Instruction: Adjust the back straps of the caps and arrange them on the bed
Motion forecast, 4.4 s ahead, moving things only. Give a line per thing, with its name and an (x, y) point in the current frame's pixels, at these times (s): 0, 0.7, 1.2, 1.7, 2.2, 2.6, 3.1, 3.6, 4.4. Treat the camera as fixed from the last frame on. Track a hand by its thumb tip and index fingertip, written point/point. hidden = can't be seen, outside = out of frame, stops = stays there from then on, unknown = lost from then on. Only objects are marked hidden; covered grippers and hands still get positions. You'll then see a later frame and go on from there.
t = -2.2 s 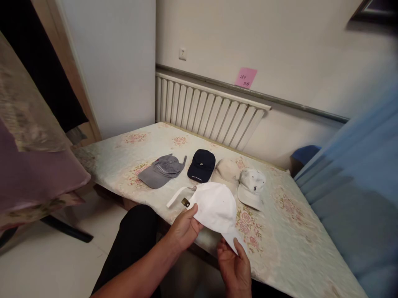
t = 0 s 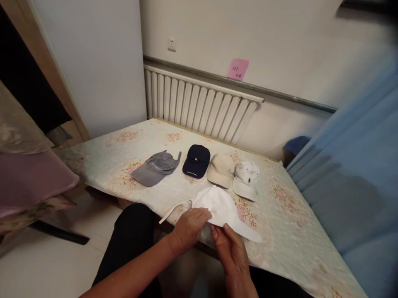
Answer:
white baseball cap with black letter logo and metal buckle: (219, 209) (216, 209) (214, 222) (211, 226) (210, 226) (210, 225) (211, 227) (211, 225) (221, 216)
left hand: (208, 224)/(213, 218) (211, 222)/(210, 224) (210, 215)/(209, 220) (208, 215)/(206, 220) (204, 220)/(205, 220) (204, 218)/(205, 218) (203, 215)/(204, 216) (204, 207)/(204, 209) (214, 194)/(213, 197)
right hand: (224, 222)/(228, 209) (227, 216)/(227, 214) (224, 218)/(228, 222) (224, 217)/(228, 217) (223, 217)/(227, 217) (223, 216)/(226, 216) (231, 218)/(233, 217) (226, 210)/(224, 208) (235, 205)/(235, 207)

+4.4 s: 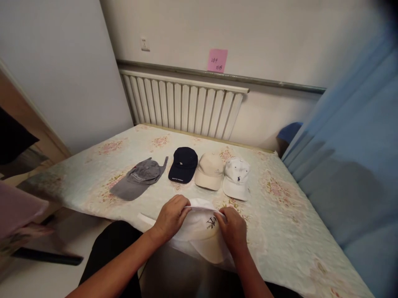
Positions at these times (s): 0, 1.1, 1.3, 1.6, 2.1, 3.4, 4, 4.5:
white baseball cap with black letter logo and metal buckle: (200, 229) (201, 230) (199, 230) (197, 230) (193, 235) (196, 230) (191, 232) (198, 228)
left hand: (190, 207)/(189, 210) (191, 202)/(192, 205) (190, 202)/(192, 205) (189, 200)/(190, 202) (188, 200)/(191, 201) (165, 218)/(167, 214) (163, 213)/(167, 213) (168, 212)/(170, 211)
right hand: (218, 213)/(218, 216) (217, 210)/(215, 213) (213, 208)/(210, 209) (209, 207)/(206, 209) (194, 202)/(194, 203) (204, 203)/(199, 200) (199, 206)/(199, 197) (184, 220)/(185, 218)

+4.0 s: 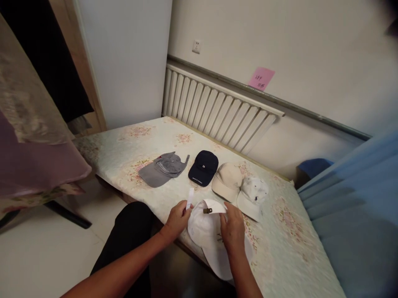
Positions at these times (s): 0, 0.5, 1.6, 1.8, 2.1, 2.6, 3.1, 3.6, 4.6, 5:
white baseball cap with black letter logo and metal buckle: (214, 235) (221, 234) (220, 236) (220, 235) (221, 237) (214, 238) (214, 237) (218, 237) (211, 240) (209, 243)
left hand: (190, 209)/(193, 210) (195, 209)/(196, 209) (193, 210)/(195, 211) (195, 208)/(197, 208) (198, 216)/(193, 204) (191, 217)/(197, 210) (191, 212)/(192, 211) (189, 212)/(189, 212) (195, 218)/(195, 210) (202, 211)/(206, 211)
right hand: (225, 213)/(225, 204) (209, 221)/(208, 220) (189, 233)/(192, 216) (193, 227)/(191, 216) (192, 224)/(187, 216) (218, 211)/(213, 211) (217, 210)/(212, 210) (201, 227)/(195, 217) (215, 225)/(211, 216) (223, 219)/(222, 207)

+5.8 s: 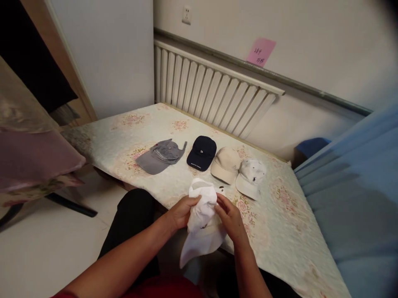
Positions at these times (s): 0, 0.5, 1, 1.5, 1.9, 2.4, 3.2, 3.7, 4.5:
left hand: (204, 198)/(211, 198) (200, 206)/(210, 206) (202, 209)/(211, 206) (206, 207)/(214, 198) (206, 209)/(214, 199) (207, 214)/(214, 203) (208, 205)/(212, 204) (211, 211)/(212, 205) (206, 210)/(213, 204)
right hand: (216, 206)/(214, 194) (221, 206)/(221, 211) (224, 204)/(222, 205) (220, 215)/(220, 208) (219, 215)/(217, 210) (218, 216)/(219, 218) (216, 218)/(218, 219) (217, 220)/(218, 222) (217, 224)/(219, 212)

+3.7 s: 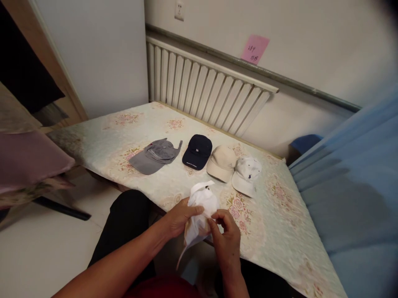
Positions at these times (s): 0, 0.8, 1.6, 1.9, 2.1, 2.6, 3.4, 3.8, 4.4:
white baseball cap with black letter logo and metal buckle: (199, 217) (198, 221) (199, 213) (198, 204) (193, 203) (188, 204) stops
left hand: (204, 210)/(207, 204) (200, 210)/(207, 203) (201, 203)/(208, 201) (205, 188)/(212, 192) (201, 185)/(207, 188) (196, 181)/(200, 183) (193, 190)/(201, 187) stops
right hand: (211, 219)/(213, 221) (211, 223)/(213, 210) (206, 222)/(206, 215) (205, 208)/(209, 204) (201, 201)/(204, 201) (197, 193)/(197, 199) (206, 192)/(207, 199) (200, 193)/(202, 201) (198, 194)/(200, 202)

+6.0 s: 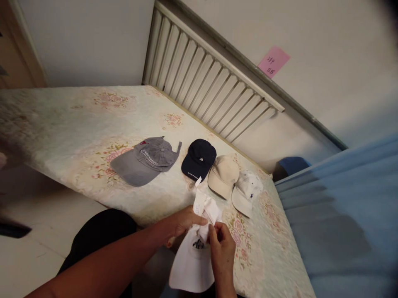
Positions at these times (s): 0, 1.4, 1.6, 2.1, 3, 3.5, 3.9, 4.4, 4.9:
left hand: (208, 225)/(212, 218) (207, 220)/(212, 215) (207, 221)/(212, 215) (208, 221)/(212, 214) (208, 226)/(214, 218) (208, 224)/(213, 217) (208, 224)/(214, 218) (207, 224)/(214, 214) (208, 215)/(213, 213)
right hand: (211, 226)/(211, 234) (208, 230)/(209, 228) (209, 230)/(211, 228) (210, 228)/(211, 229) (210, 228)/(213, 239) (211, 229)/(211, 233) (216, 229)/(217, 225) (216, 231)/(217, 223) (212, 229)/(216, 216)

